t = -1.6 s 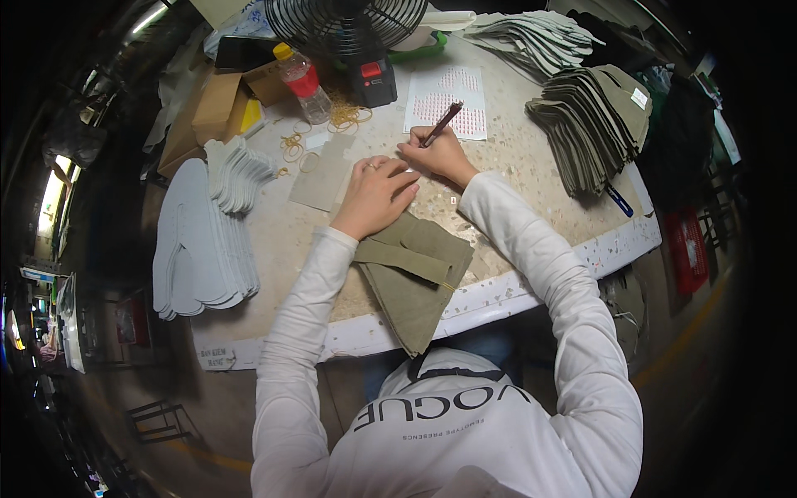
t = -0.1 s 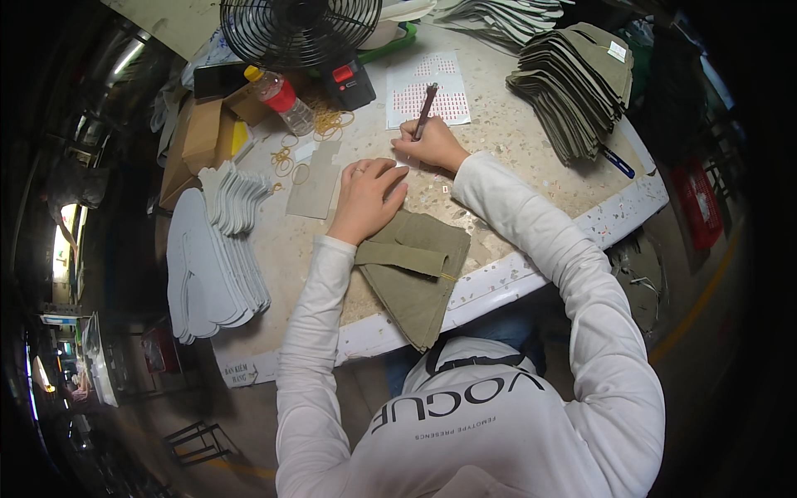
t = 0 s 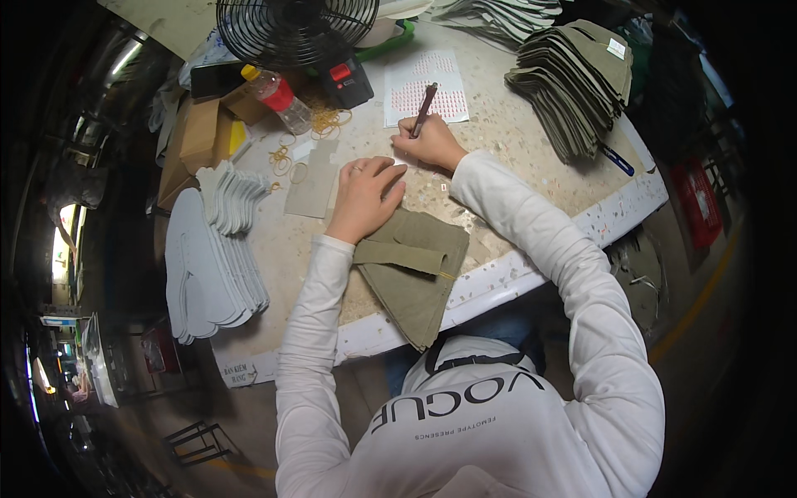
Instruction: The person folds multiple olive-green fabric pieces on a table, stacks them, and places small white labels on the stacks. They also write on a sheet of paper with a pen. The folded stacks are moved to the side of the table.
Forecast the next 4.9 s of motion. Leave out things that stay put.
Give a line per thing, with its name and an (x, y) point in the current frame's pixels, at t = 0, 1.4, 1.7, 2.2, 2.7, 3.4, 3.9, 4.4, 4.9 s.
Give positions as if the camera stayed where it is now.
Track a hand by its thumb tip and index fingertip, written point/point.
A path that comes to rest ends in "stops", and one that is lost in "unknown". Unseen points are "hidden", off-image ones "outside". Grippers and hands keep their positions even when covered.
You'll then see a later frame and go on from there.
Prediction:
dark red pen: (423, 112) (425, 110) (424, 109) (436, 101) (466, 99) stops
olive-green fabric bundle: (413, 270) (413, 270) (413, 270) (413, 270) (413, 270) (412, 275) (415, 277) (406, 269) (416, 236)
small white label: (401, 162) (401, 162) (401, 162) (401, 162) (403, 155) (451, 248) (433, 251) (430, 263) (435, 214)
left hand: (401, 186)/(402, 170) (400, 186)/(402, 171) (399, 186)/(402, 171) (399, 182)/(401, 165) (392, 275)/(393, 269) (423, 270)/(426, 261) (418, 257)/(413, 250) (378, 277)/(372, 279) (440, 286)/(440, 284)
right hand: (395, 143)/(412, 145) (402, 143)/(420, 145) (403, 140)/(421, 143) (397, 130)/(417, 139) (410, 152)/(420, 133) (452, 236)/(447, 222) (440, 235)/(434, 225) (468, 258)/(466, 247) (448, 253)/(459, 214)

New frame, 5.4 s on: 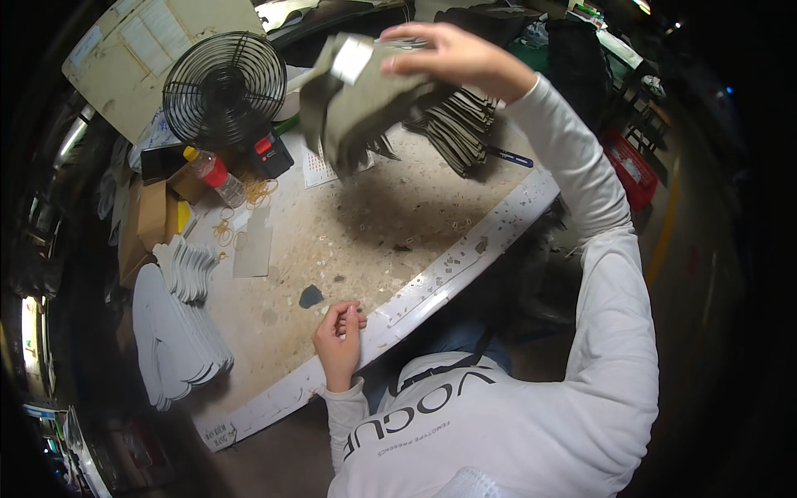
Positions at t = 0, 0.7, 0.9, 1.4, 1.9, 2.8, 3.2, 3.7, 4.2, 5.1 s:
dark red pen: (370, 149) (370, 149) (370, 149) (370, 149) (368, 145) (366, 166) (325, 197) (326, 202) (328, 201) (347, 173)
olive-green fabric bundle: (361, 100) (462, 61) (463, 57) (446, 57) stops
small white label: (351, 60) (485, 35) stops
grey-beige card piece: (253, 245) (253, 245) (253, 245) (253, 245) (247, 242) (301, 223) (297, 233) stops
left hand: (352, 308)/(356, 305) (355, 310)/(359, 309) (359, 310)/(362, 308) (262, 272)/(236, 267) (240, 249)/(216, 240) (273, 232)/(264, 218) (305, 252)/(296, 235) stops
right hand: (389, 72)/(385, 46) (494, 46)/(494, 54) (495, 44)/(511, 35) (441, 21)/(432, 15) (387, 152)/(384, 137) (324, 187)/(326, 186) (298, 235)/(318, 230) (307, 233)/(320, 231) (308, 228)/(320, 228) (312, 191)/(316, 199)

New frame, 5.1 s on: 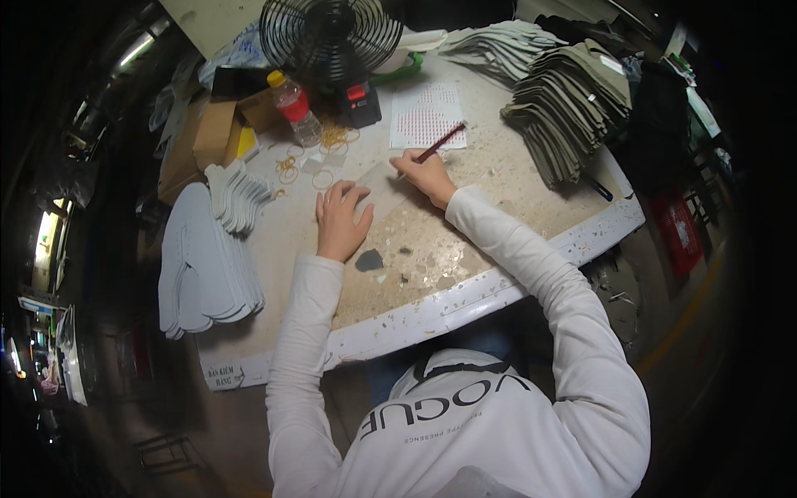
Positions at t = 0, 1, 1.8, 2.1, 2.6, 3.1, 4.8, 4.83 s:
dark red pen: (436, 146) (545, 222) (500, 192) (514, 189) (506, 183) (503, 186) (508, 189) (509, 189)
white notepad: (418, 44) (495, 159) (439, 184) stops
left hand: (369, 210)/(366, 194) (410, 185)/(375, 158) (442, 213)/(426, 174) (446, 215)/(435, 182) stops
right hand: (395, 153)/(397, 163) (520, 160)/(510, 165) (473, 164)/(453, 177) (463, 182)/(467, 190) (463, 194)/(480, 203) (462, 200)/(478, 207) (469, 201)/(486, 211) (470, 201)/(487, 210)

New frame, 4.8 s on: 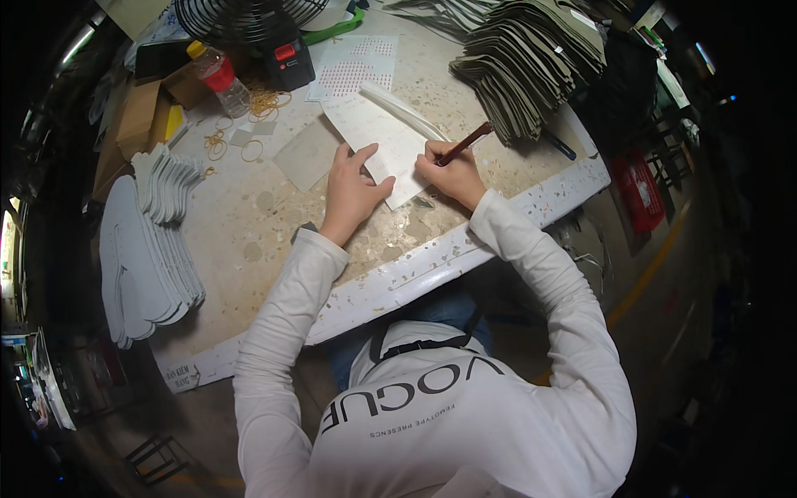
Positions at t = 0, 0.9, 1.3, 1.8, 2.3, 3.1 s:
dark red pen: (460, 147) (509, 172) (483, 155) outside outside (346, 74)
white notepad: (384, 142) (379, 132) (375, 124) outside outside outside
left hand: (391, 181)/(375, 147) (381, 169)/(368, 132) (376, 159)/(362, 127) (371, 152)/(371, 136) (375, 153)/(379, 140) (321, 181)/(276, 125)
right hand: (416, 161)/(435, 170) (458, 124)/(455, 128) (437, 129)/(429, 121) outside outside (297, 98)/(321, 84)

